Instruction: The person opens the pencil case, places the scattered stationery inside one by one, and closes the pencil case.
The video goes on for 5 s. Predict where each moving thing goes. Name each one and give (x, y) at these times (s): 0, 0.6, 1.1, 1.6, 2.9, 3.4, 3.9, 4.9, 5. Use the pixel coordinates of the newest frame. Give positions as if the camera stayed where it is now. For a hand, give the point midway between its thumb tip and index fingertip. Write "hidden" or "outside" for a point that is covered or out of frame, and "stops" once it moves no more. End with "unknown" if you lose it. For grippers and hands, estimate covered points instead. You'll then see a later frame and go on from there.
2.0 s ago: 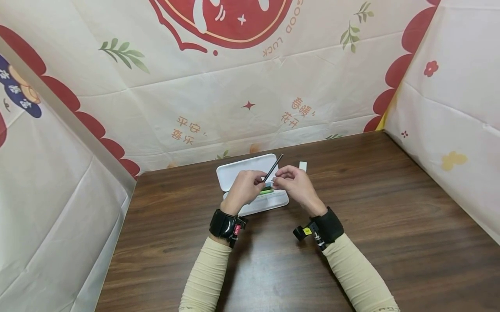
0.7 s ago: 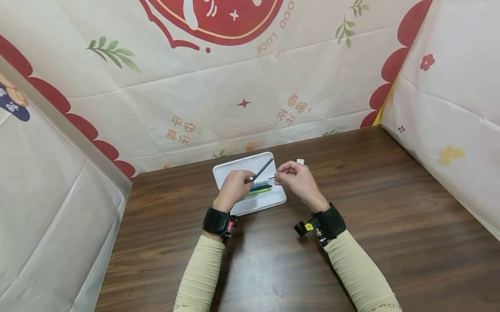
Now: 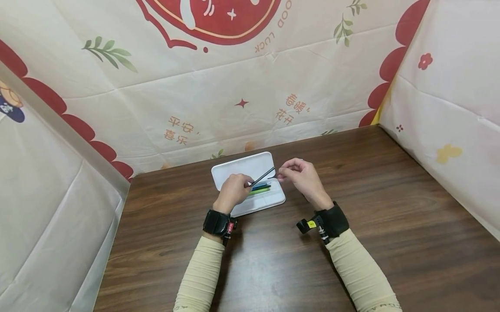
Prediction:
black pencil: (259, 179) (261, 185) (261, 187) (262, 191) stops
left hand: (261, 187) (260, 191) (261, 192) (261, 193) (257, 193) (255, 195) (254, 195) stops
right hand: (289, 169) (290, 169) (291, 168) (291, 169) (291, 170) (293, 171) (303, 163) (307, 159) (306, 159)

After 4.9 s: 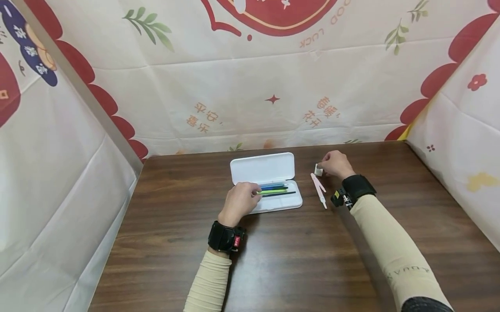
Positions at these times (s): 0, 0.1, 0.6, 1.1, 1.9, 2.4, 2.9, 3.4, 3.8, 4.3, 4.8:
white eraser: (319, 170) (319, 169) (318, 171) (318, 170) (311, 175) (306, 180) (300, 184) (293, 188) (291, 193) (290, 197) (289, 198)
right hand: (329, 166) (328, 166) (326, 168) (326, 166) (318, 173) (312, 178) (305, 183) (299, 189) (298, 193) (296, 197) (295, 199)

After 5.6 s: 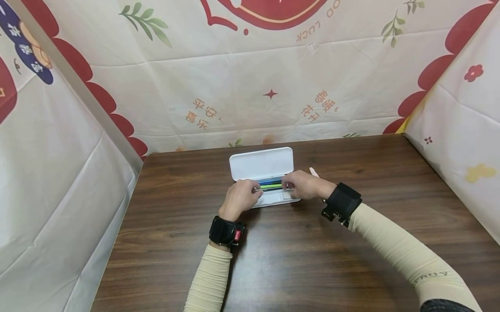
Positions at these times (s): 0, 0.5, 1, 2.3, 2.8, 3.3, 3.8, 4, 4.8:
pink drawing compass: (315, 174) (315, 174) (315, 174) (318, 184) (319, 185) (318, 181) (316, 183) (311, 182) (290, 185)
left hand: (269, 192) (269, 192) (270, 192) (270, 193) (271, 193) (271, 190) (277, 189) (280, 189) (287, 187)
right hand: (296, 193) (302, 188) (319, 183) (327, 185) (327, 185) (326, 183) (324, 184) (320, 183) (298, 186)

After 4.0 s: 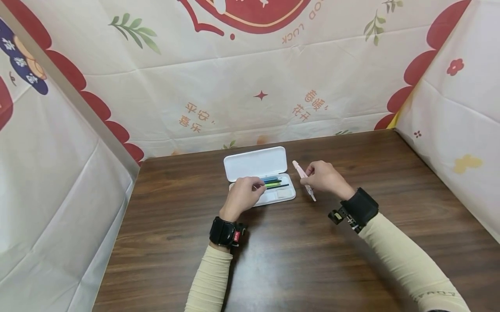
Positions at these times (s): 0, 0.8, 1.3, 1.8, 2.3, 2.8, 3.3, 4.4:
pink drawing compass: (304, 179) (286, 188) (277, 188) (273, 188) (269, 188) (264, 188) (256, 186) (253, 187)
left hand: (273, 187) (280, 185) (279, 183) (277, 182) (274, 182) (271, 180) (263, 179) (260, 184)
right hand: (313, 180) (291, 184) (283, 186) (279, 186) (274, 187) (278, 187) (284, 189) (290, 188)

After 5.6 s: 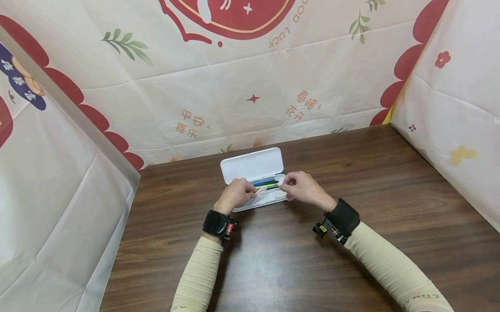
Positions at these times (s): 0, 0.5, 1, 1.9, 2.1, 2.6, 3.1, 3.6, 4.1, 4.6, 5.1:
white pencil case: (255, 179) (255, 179) (255, 179) (255, 179) (255, 179) (255, 179) (255, 179) (255, 179) (256, 181) (258, 186) (259, 192)
left hand: (265, 194) (267, 196) (266, 198) (260, 185) (257, 180) (250, 165) (247, 157) (246, 162) (245, 164) (249, 171) (255, 182)
right hand: (290, 189) (290, 190) (290, 190) (292, 192) (292, 192) (294, 193) (295, 198) (293, 202) stops

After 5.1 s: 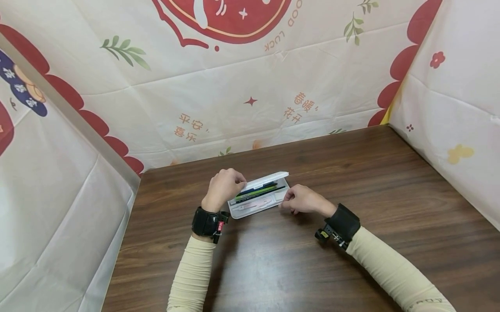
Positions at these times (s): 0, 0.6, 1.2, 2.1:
left hand: (254, 184) (262, 197) (265, 204) (265, 205)
right hand: (292, 206) (290, 210) (291, 212) (280, 208)

